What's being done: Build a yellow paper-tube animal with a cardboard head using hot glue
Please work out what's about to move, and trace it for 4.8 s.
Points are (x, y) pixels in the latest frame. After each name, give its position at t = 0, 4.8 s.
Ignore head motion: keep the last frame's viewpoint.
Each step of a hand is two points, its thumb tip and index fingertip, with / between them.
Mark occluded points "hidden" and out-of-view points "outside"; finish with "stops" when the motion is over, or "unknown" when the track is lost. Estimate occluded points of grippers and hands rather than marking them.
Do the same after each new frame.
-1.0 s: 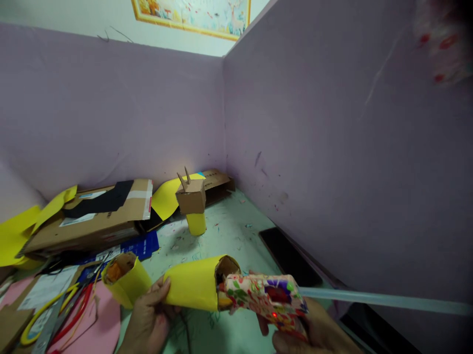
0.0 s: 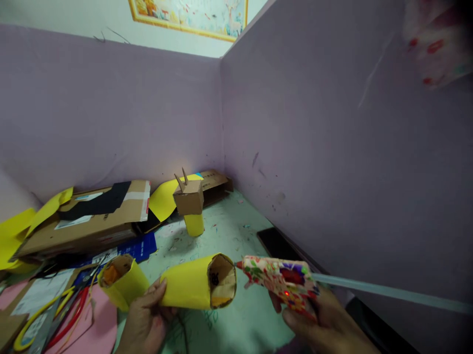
floral hot glue gun: (284, 279) (199, 248)
long yellow paper tube: (193, 283) (47, 271)
left hand: (169, 283)/(166, 266) outside
right hand: (281, 307)/(274, 306) (190, 217)/(189, 196)

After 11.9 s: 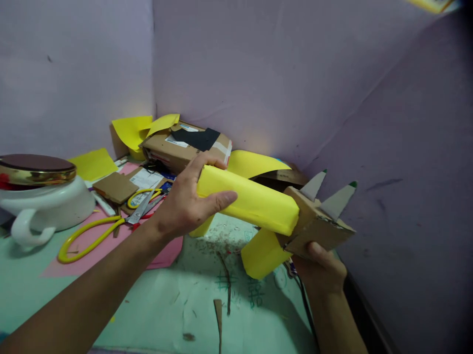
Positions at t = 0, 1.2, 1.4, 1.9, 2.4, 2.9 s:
long yellow paper tube: (248, 201) (247, 195) (258, 185) (229, 166) (212, 187) (211, 189)
cardboard head with yellow tube leg: (315, 226) (322, 226) (329, 223) (295, 191) (272, 197) (271, 198)
left hand: (236, 193)/(226, 171) (208, 175)/(203, 134) (191, 160)/(188, 136) (190, 180)/(191, 161) (167, 197)/(194, 181) (160, 198)/(187, 187)
right hand: (312, 240)/(306, 200) (304, 246)/(304, 212) (318, 235)/(318, 209) (297, 199)/(287, 176) (266, 211)/(262, 192) (261, 217)/(261, 195)

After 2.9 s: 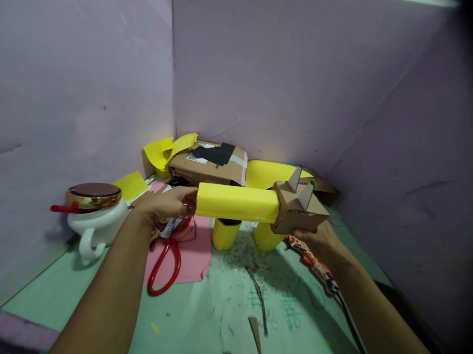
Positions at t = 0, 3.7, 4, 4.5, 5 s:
long yellow paper tube: (237, 203) hidden (251, 205) (238, 203) (232, 200)
cardboard head with yellow tube leg: (299, 209) hidden (312, 214) (298, 212) (293, 212)
left hand: (192, 214)/(214, 201) (195, 220)/(211, 209) (194, 221)/(209, 214) (221, 235)/(218, 211) (220, 238)/(217, 222)

